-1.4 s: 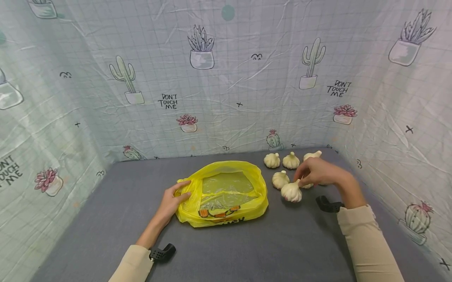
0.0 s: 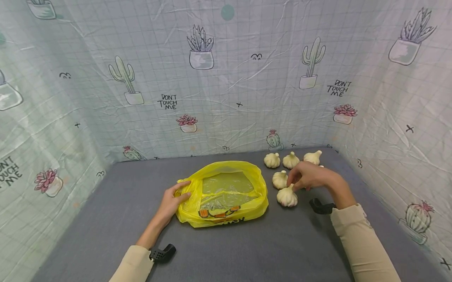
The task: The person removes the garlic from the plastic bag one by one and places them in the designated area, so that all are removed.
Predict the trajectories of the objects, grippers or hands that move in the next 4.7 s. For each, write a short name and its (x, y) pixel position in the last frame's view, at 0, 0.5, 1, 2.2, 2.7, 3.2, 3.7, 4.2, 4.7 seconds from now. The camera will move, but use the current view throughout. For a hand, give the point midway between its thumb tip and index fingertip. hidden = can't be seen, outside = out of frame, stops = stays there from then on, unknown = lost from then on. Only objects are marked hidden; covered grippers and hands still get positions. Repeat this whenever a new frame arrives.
right hand: (290, 189) (289, 189) (289, 189) (288, 188) (289, 187) (290, 185) (289, 183) (289, 182) (291, 179)

